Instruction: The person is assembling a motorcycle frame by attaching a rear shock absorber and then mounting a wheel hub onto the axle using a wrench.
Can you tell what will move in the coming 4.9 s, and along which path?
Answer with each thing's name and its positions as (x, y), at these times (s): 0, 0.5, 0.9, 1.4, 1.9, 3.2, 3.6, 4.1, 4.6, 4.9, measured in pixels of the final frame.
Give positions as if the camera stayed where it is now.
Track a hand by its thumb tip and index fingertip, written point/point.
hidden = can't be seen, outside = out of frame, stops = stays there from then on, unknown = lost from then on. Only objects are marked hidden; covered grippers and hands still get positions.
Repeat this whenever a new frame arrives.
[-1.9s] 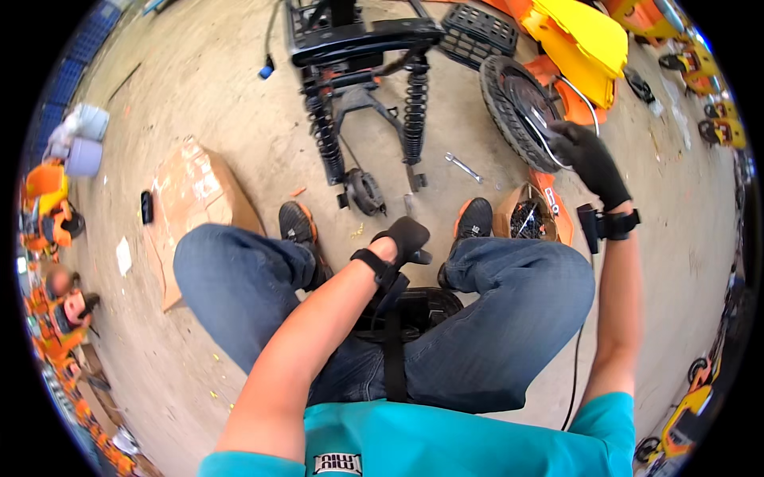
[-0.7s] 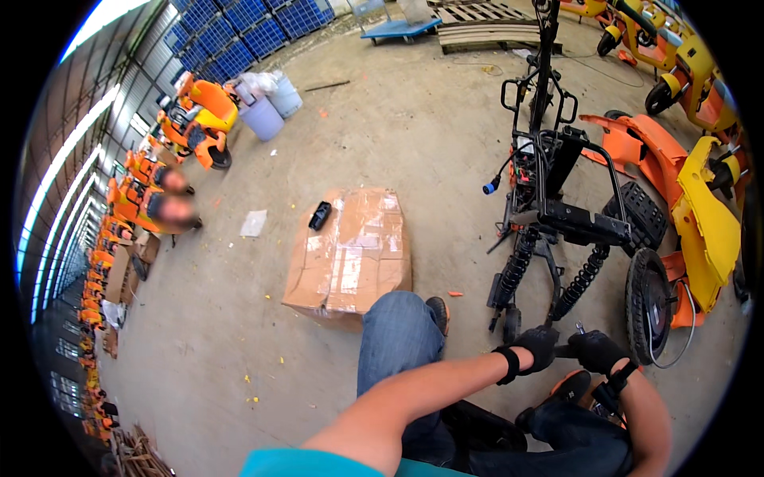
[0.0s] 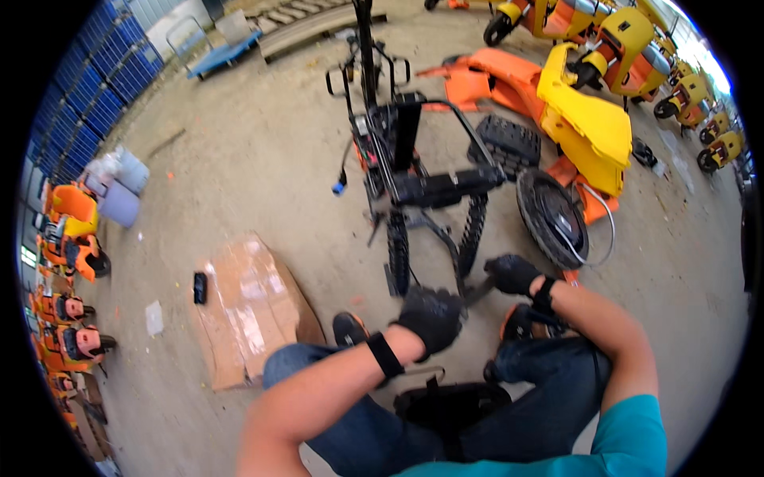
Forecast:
large adjustable wrench: (476, 295) (471, 289) (479, 293) (481, 301) (520, 308) (483, 286) stops
black scooter frame with shock absorbers: (412, 161) (423, 164) (426, 184) (440, 187) (450, 176) (401, 182) (398, 179) (402, 198) stops
round black drum brake plate: (419, 303) (419, 303) (419, 303) (419, 303) (419, 303) (429, 299) (451, 291) stops
left hand: (455, 323)/(449, 308) (434, 234)/(432, 209) (411, 224)/(407, 179) (413, 227)/(414, 179) (410, 206)/(411, 174) (411, 226)/(415, 178) (413, 227)/(415, 177) (416, 226)/(414, 174) (409, 227)/(407, 172) (411, 225)/(407, 171)
right hand: (494, 278)/(487, 271) (490, 269)/(482, 265) (499, 287)/(496, 275) (510, 294)/(502, 288) (537, 308)/(541, 293) (412, 319)/(427, 299) (431, 302)/(440, 293) (434, 301)/(444, 296) stops

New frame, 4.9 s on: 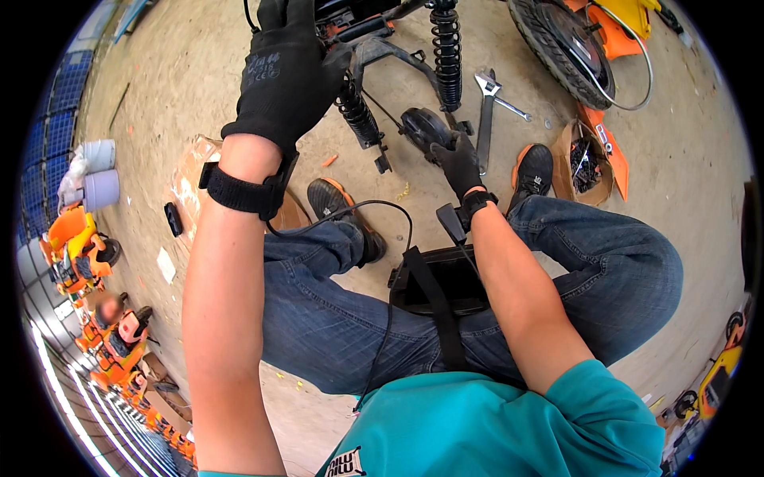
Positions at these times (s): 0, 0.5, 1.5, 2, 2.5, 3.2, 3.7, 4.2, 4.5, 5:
black scooter frame with shock absorbers: (364, 30) (353, 29) (367, 8) (366, 5) outside (373, 3) (357, 7) (367, 8) stops
round black drum brake plate: (425, 130) (421, 127) (448, 122) (448, 122) (448, 122) (443, 121) (425, 132) (417, 146) stops
left hand: (335, 48)/outside (326, 46)/outside (338, 44)/outside (337, 45)/outside (343, 40)/outside (338, 47)/outside (328, 48)/outside (343, 48)/outside (340, 48)/outside (290, 24)/outside
right hand: (430, 144)/(443, 136) (439, 144)/(452, 137) (433, 188)/(435, 190) (435, 195)/(433, 196) (446, 177)/(452, 176) (437, 138)/(443, 136) (412, 159)/(424, 146) (402, 178)/(418, 151) stops

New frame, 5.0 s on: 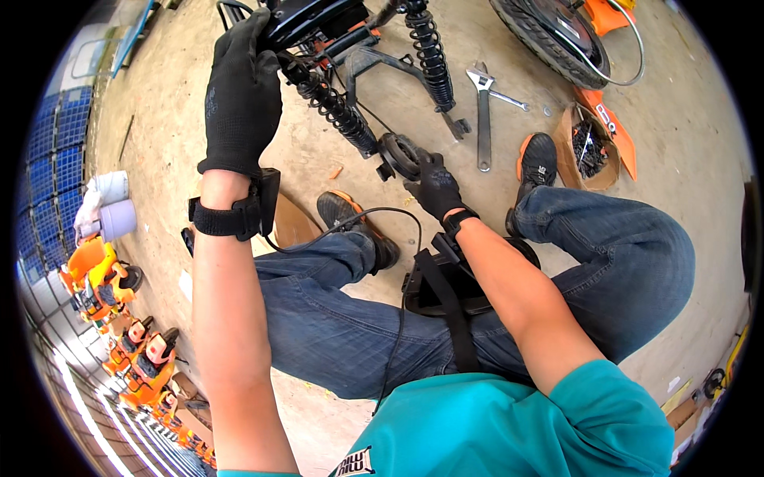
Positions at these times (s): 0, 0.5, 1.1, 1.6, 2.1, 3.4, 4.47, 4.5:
black scooter frame with shock absorbers: (334, 30) (323, 22) (320, 16) (318, 17) (319, 18) stops
left hand: (268, 55)/(267, 14) (258, 58)/(250, 35) (247, 46)/(248, 38) (257, 46)/(250, 42) (255, 43)/(247, 38) (261, 42)/(251, 35) (267, 47)/(252, 34) (267, 46)/(253, 34)

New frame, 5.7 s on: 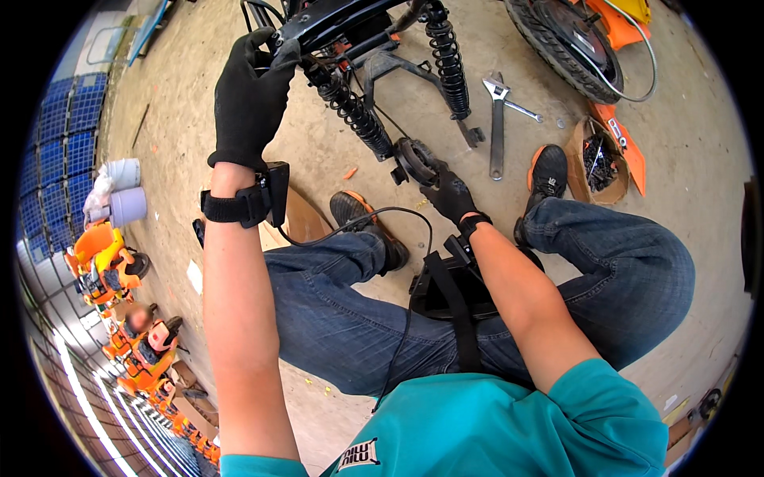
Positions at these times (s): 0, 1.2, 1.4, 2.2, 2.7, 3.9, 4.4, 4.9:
black scooter frame with shock absorbers: (352, 33) (351, 29) (355, 22) (337, 11) (345, 9) (351, 17) (347, 18) (318, 4)
round black drum brake plate: (418, 161) (419, 160) (419, 160) (417, 159) (421, 157) (411, 163) (403, 164) (399, 166)
left hand: (296, 48)/(278, 36) (307, 52)/(280, 36) (305, 55)/(278, 36) (320, 73)/(273, 56) (326, 94)/(300, 100) (320, 69)/(274, 36) (320, 68)/(271, 33) (330, 51)/(296, 13)
right hand: (423, 190)/(435, 162) (422, 191)/(437, 162) (421, 190)/(436, 162) (425, 190)/(435, 163) (427, 190)/(439, 162) (433, 156)/(444, 146) (421, 183)/(432, 160) (440, 166)/(444, 154)

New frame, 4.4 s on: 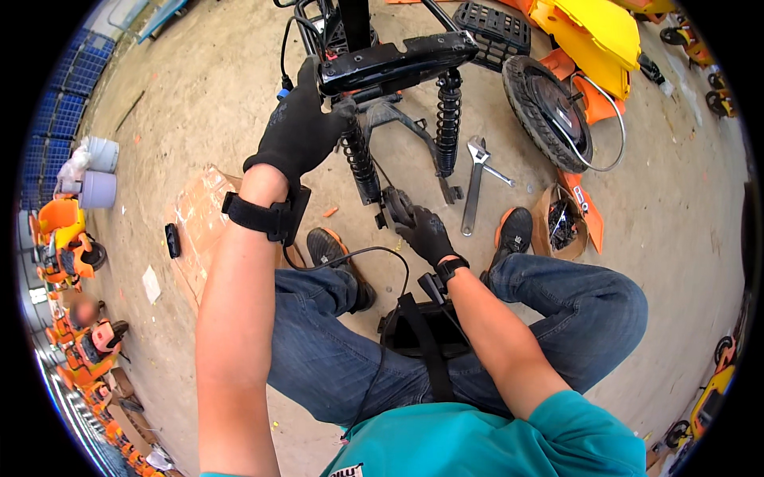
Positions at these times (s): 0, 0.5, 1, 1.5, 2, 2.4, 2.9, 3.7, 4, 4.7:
black scooter frame with shock absorbers: (376, 66) (357, 44) (352, 42) (363, 39) (362, 40) (356, 40) (356, 45) (342, 65) (328, 60) (266, 53)
round black drum brake plate: (399, 207) (397, 210) (376, 202) stops
left hand: (348, 105)/(312, 58) (364, 93)/(349, 49) (408, 79)/(382, 49) (401, 72)/(379, 54) (403, 73)/(378, 58) (397, 73)/(375, 57) (379, 89)/(357, 61) (345, 114)/(312, 94) (304, 111)/(279, 110) (246, 122)/(238, 139)
right hand: (399, 230)/(411, 210) (417, 216)/(423, 206) (493, 22)/(486, 13) (461, 41)/(446, 34) (458, 48)/(439, 29) (446, 41)/(442, 40) (433, 46)/(436, 50) (403, 61)/(403, 59) (359, 56)/(368, 55) (287, 55)/(286, 52)

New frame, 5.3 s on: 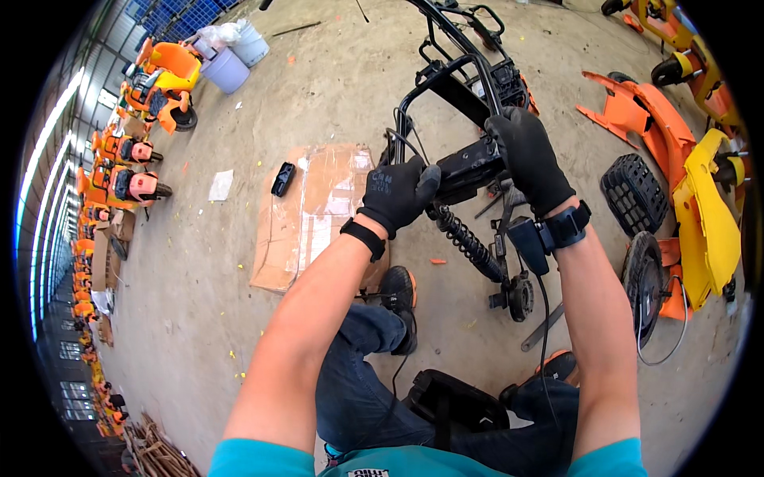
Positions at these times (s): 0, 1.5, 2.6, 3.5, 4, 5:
black scooter frame with shock absorbers: (468, 125) (428, 134) (448, 172) (491, 169) (492, 168) (477, 167)
left hand: (440, 173)/(420, 180) (356, 219)/(360, 207) (298, 167)/(302, 178) (481, 247)/(484, 212) (472, 244)/(473, 217) (472, 248)/(471, 218)
right hand: (491, 130)/(491, 127) (361, 177)/(382, 173) (473, 226)/(476, 209) (590, 338)/(593, 334) (580, 338)/(580, 333) (630, 311)/(638, 299)

